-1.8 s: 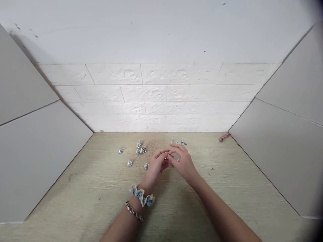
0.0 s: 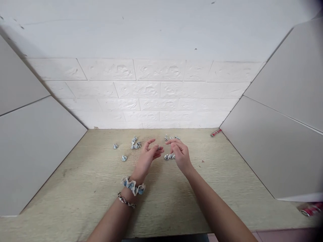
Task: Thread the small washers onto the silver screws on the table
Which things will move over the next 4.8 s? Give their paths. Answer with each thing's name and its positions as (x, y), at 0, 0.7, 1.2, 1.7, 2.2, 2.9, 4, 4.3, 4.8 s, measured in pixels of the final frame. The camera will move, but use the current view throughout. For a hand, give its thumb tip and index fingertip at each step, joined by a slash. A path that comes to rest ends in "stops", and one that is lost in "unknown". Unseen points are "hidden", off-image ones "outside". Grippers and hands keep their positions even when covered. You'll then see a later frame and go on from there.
silver screw with washer: (160, 148) (156, 145) (153, 144) (155, 145) (157, 147) (157, 148) (164, 148) (173, 142) (157, 163)
left hand: (160, 144)/(156, 140) (167, 149)/(164, 142) (153, 141)/(146, 137) (164, 147)/(161, 141) (156, 143)/(153, 140) (158, 143)/(154, 139) (163, 148)/(162, 143) (178, 174)/(178, 180) (186, 212)/(180, 214)
right hand: (173, 142)/(167, 152) (161, 150)/(155, 143) (170, 145)/(169, 159) (160, 150)/(156, 142) (176, 143)/(165, 158) (165, 147)/(154, 149) (162, 147)/(160, 145) (169, 142)/(166, 140) (154, 166)/(156, 169)

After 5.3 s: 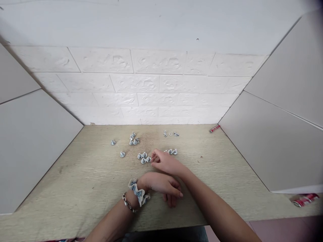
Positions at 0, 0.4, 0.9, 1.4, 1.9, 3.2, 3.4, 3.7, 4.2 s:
silver screw: (176, 134) (176, 134) (176, 134) (176, 134) (177, 134) (174, 134) (171, 135) (163, 143) (163, 145)
left hand: (185, 198)/(177, 203) (181, 195)/(177, 202) (181, 191)/(180, 197) (174, 157)/(172, 160) (168, 152)/(168, 154) (172, 153)/(172, 156) (165, 146)/(168, 146) (162, 142)/(164, 146) (162, 143)/(163, 144)
right hand: (154, 165)/(151, 160) (150, 166)/(148, 159) (152, 159)/(158, 164) (179, 137)/(178, 134) (177, 136)/(176, 133) (171, 136)/(171, 136) (170, 137)/(170, 137) (162, 144)/(161, 145) (163, 143)/(159, 144)

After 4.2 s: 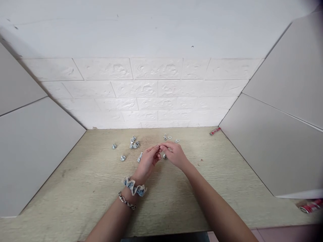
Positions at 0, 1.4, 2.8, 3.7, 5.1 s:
small silver nut: (177, 141) (177, 141) (162, 143) (158, 145) (161, 145)
right hand: (162, 147)/(158, 148) (179, 142)/(178, 142) (165, 143)/(162, 142) (162, 147)/(157, 146) (168, 142)/(166, 141)

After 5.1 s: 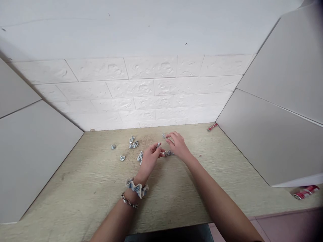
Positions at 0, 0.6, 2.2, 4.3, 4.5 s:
left hand: (164, 147)/(163, 145) (164, 148)/(165, 147) (162, 146)/(162, 151) (169, 150)/(165, 143) (157, 143)/(151, 138)
right hand: (167, 140)/(165, 139) (164, 144)/(158, 145) (164, 141)/(154, 143) (162, 144)/(151, 142) (168, 140)/(157, 152)

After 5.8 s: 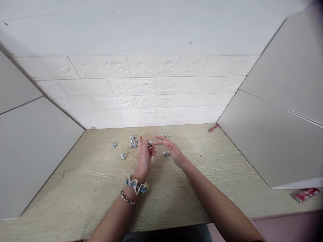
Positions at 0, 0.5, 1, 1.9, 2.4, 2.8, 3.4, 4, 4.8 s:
silver screw: (150, 143) hidden hidden (157, 144) (158, 146) (157, 147) (158, 148) hidden hidden
left hand: (148, 139)/(141, 135) (163, 145)/(154, 137) (158, 142)/(155, 137) (156, 144)/(158, 145) (163, 146)/(164, 144) (161, 147)/(163, 146) (159, 149)/(161, 146) (158, 153)/(161, 154) (161, 150)/(162, 147)
right hand: (166, 141)/(153, 144) (160, 146)/(151, 141) (158, 147)/(154, 146) (160, 144)/(158, 146) (161, 143)/(159, 146) (176, 132)/(171, 136) (176, 133)/(174, 132) (170, 136)/(164, 134) (165, 128)/(160, 131)

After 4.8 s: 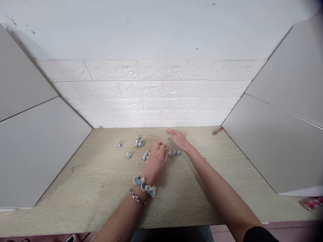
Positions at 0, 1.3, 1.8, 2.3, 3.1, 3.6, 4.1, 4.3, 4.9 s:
silver screw: hidden (162, 143) (164, 145) (164, 148) (164, 147) (165, 146) (165, 146) (165, 146) (169, 146)
small flat washer: hidden (173, 136) (172, 139) (167, 146) (165, 146) hidden hidden hidden hidden
small silver nut: (169, 138) (169, 138) (169, 138) (169, 138) (169, 138) (169, 138) (170, 137) (170, 137) (171, 144)
left hand: (166, 150)/(167, 148) (165, 144)/(166, 152) (170, 146)/(170, 146) (169, 149)/(170, 152) (170, 149)/(171, 151) (168, 147)/(165, 140) (170, 146)/(171, 148) (168, 147)/(170, 147) (173, 149)/(175, 149)
right hand: (170, 129)/(165, 132) (175, 137)/(173, 138) (173, 139)/(172, 139) (169, 147)/(167, 150) (168, 150)/(165, 149) (174, 133)/(170, 136) (172, 138)/(171, 140) (171, 138)/(171, 141) (172, 148)/(170, 144)

